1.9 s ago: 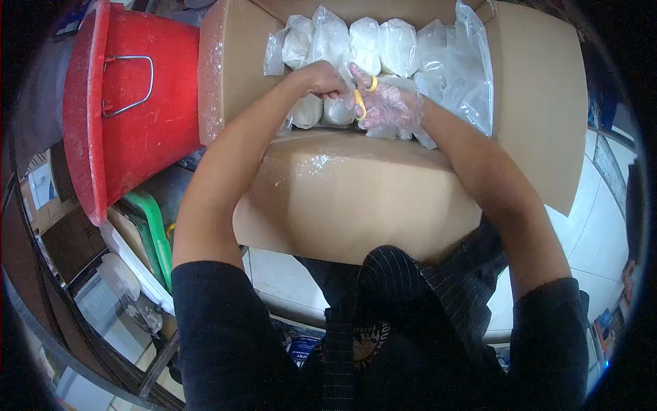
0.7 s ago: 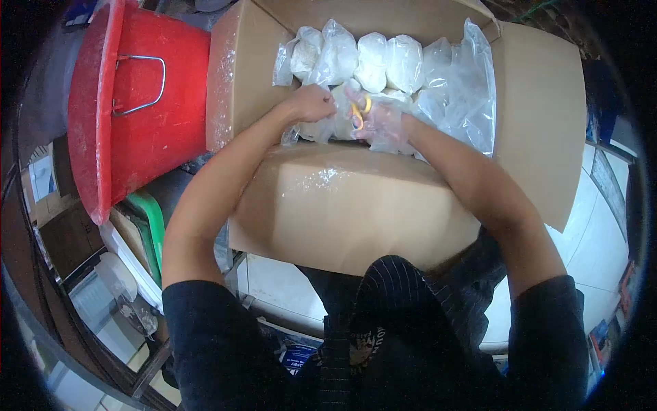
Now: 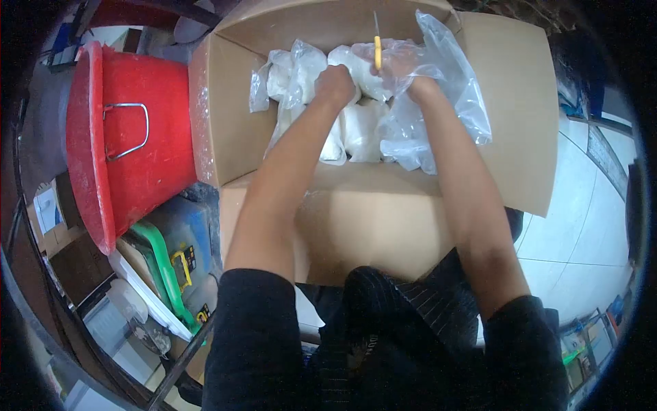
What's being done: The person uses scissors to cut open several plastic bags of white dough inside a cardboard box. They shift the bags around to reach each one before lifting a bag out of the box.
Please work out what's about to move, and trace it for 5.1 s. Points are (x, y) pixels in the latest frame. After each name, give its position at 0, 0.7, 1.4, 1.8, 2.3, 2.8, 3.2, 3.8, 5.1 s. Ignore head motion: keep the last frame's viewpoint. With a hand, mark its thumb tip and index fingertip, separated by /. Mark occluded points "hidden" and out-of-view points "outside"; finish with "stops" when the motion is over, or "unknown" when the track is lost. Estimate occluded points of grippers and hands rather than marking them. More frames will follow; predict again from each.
yellow-handled scissors: (378, 45) (372, 44) (372, 107) (358, 108) (354, 102) (355, 101) (360, 105) (359, 105) (351, 79)
plastic bag of white dough: (344, 66) (322, 74) (347, 67) (343, 66) (342, 66) (344, 64) (343, 64) (344, 65) (341, 60)
plastic bag of white dough: (372, 77) (351, 80) (373, 67) stops
left hand: (355, 87)/(341, 80) (326, 68)/(309, 72) (338, 91)/(330, 97) (336, 91)/(330, 96) (335, 87)/(331, 95) (337, 88)/(332, 98) (334, 89)/(331, 99) (335, 89)/(331, 99) (336, 98)/(327, 105)
right hand: (365, 66)/(375, 61) (371, 67)/(377, 53) (370, 96)/(363, 108) (360, 88)/(355, 117) (355, 84)/(350, 111) (356, 89)/(356, 117) (357, 89)/(357, 117) (357, 93)/(358, 113) (334, 77)/(335, 82)

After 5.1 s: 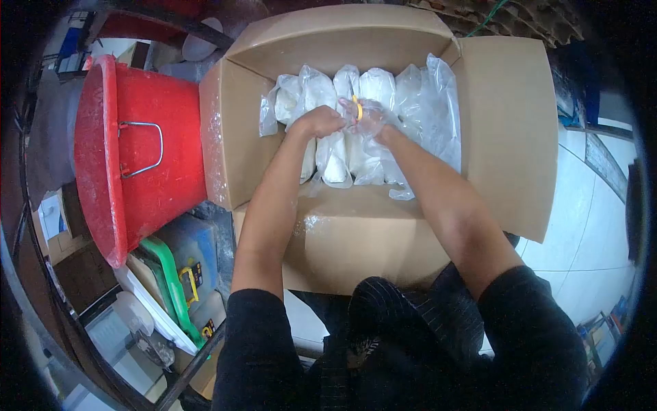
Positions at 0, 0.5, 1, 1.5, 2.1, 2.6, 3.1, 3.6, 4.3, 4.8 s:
yellow-handled scissors: (356, 106) (357, 115) (353, 118) (350, 109) (377, 98) (411, 105) (418, 123) (396, 153) stops
empty clear plastic bags: (433, 123) (433, 123) (433, 123) (433, 123) (431, 130) (431, 148) (429, 152) (437, 128) stops
plastic bag of white dough: (334, 162) (334, 162) (334, 162) (334, 162) (334, 162) (334, 162) (334, 162) (320, 161) (326, 147) (329, 148)
left hand: (342, 124)/(334, 131) (348, 106)/(340, 105) (340, 104)/(335, 103) (340, 104)/(334, 104) (333, 105)/(316, 106) (377, 166)/(374, 170) (377, 139)/(378, 131) (315, 134)/(314, 132) (359, 167)/(346, 172) (346, 155)/(329, 165)
right hand: (341, 104)/(341, 108) (350, 101)/(348, 117) (343, 105)/(348, 122) (337, 97)/(340, 112) (368, 105)/(383, 99) (394, 117)/(409, 103) (408, 139)/(423, 122) (398, 165)/(407, 146) (386, 165)/(397, 141) (399, 163)/(408, 144)

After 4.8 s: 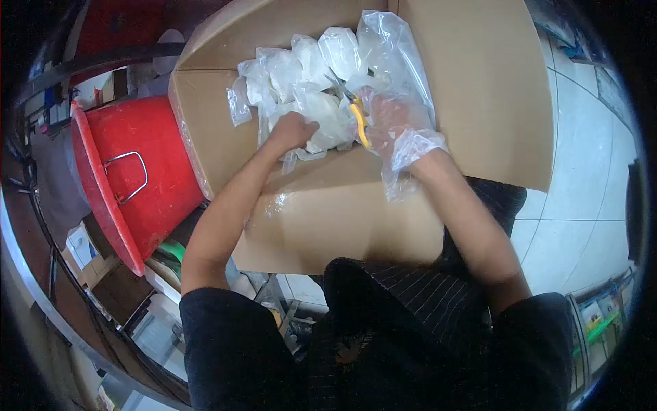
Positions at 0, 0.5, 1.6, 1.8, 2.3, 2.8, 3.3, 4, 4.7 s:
yellow-handled scissors: (355, 108) (354, 103) (382, 80) (343, 135) (298, 148) (300, 143) (320, 144) (312, 138) (304, 126)
plastic bag of white dough: (296, 121) (287, 153) stops
plastic bag of white dough: (325, 118) (328, 112) (332, 116) (316, 121) (307, 124) (306, 124) (316, 126) (303, 135) (310, 132)
left hand: (317, 124)/(303, 137) (322, 133)/(314, 140) (328, 141)/(318, 145) (303, 117)/(303, 127) (289, 112)/(292, 123) (288, 113)/(292, 129) (304, 121)/(298, 137) (297, 123)/(298, 138) (296, 121)/(297, 129)
right hand: (359, 123)/(369, 99) (352, 117)/(369, 89) (352, 98)/(365, 88) (349, 98)/(339, 138) (291, 114)/(302, 162) (290, 122)/(305, 149) (305, 121)/(326, 152) (298, 125)/(314, 147) (299, 107)/(308, 132)

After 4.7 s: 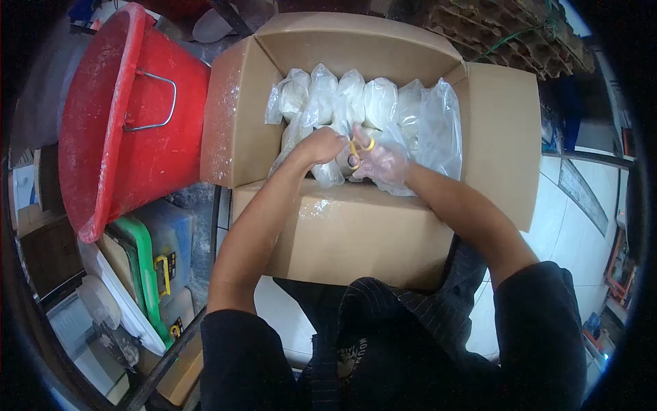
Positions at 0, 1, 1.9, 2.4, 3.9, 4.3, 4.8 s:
yellow-handled scissors: (355, 147) (355, 147) (355, 146) (353, 140) (397, 123) (383, 146) (379, 128)
empty clear plastic bags: (436, 136) (436, 136) (436, 136) (436, 136) (404, 166) (393, 169) (386, 165)
plastic bag of white dough: (347, 156) (346, 157) (344, 152) (344, 152) (329, 168) (329, 168) (346, 167)
left hand: (344, 141)/(334, 149) (340, 148)/(328, 158) (345, 126)/(341, 133) (345, 126)/(340, 134) (261, 174)/(261, 171) (274, 172)/(273, 168) (350, 151)/(336, 151)
right hand: (362, 129)/(354, 154) (355, 127)/(358, 157) (361, 128)/(351, 154) (357, 125)/(352, 150) (401, 127)/(404, 116) (384, 153)/(388, 141) (375, 136)/(379, 130)

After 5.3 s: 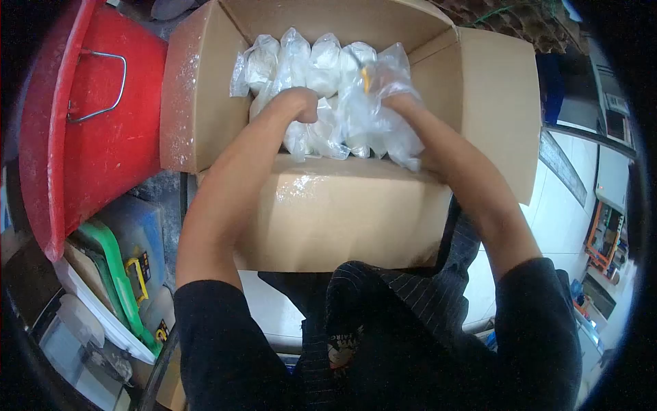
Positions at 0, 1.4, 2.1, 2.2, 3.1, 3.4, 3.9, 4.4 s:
yellow-handled scissors: (365, 75) (388, 77) (372, 84) (368, 86) (400, 53) (414, 40) (467, 86) (465, 85)
empty clear plastic bags: (378, 121) (360, 111) (354, 112) (343, 115) (334, 107) hidden hidden hidden
plastic bag of white dough: (326, 132) (315, 134) (313, 137) (314, 139) (319, 135) (326, 128) (343, 114) (347, 107)
left hand: (306, 117)/(297, 115) (283, 124)/(284, 126) (291, 124)/(286, 123) (292, 124)/(287, 122) (294, 123)/(292, 120) (306, 115)/(295, 108) (372, 133)/(360, 139) (361, 124)/(349, 132)
right hand: (365, 81)/(369, 77) (399, 82)/(399, 69) (357, 92)/(360, 87) (371, 91)/(378, 79) (339, 91)/(338, 90) (420, 68)/(423, 48) (455, 99)/(461, 89) (458, 99)/(462, 88)

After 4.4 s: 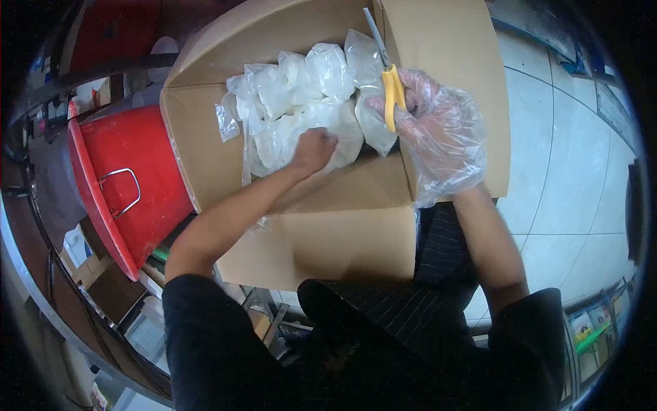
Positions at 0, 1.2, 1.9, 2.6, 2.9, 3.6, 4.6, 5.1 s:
yellow-handled scissors: (390, 78) (387, 83) (388, 83) (390, 76) (390, 75) (357, 90) (334, 118) (328, 126)
plastic bag of white dough: (316, 123) (322, 147) stops
plastic bag of white dough: (330, 71) (330, 71) (330, 71) (330, 71) (329, 70) (327, 70) (316, 76) (317, 75)
left hand: (335, 136)/(327, 146) (374, 132)/(375, 127) (378, 120)/(367, 117) (367, 133)/(357, 142) (333, 68)/(325, 69) (345, 109)/(329, 125) (321, 91)/(316, 97) (316, 88)/(312, 95)
right hand: (376, 107)/(392, 81) (393, 118)/(395, 89) (392, 115)/(393, 92) (368, 114)/(395, 92) (371, 107)/(396, 83) (326, 118)/(360, 82) (348, 123)/(348, 114) (311, 130)/(329, 141)

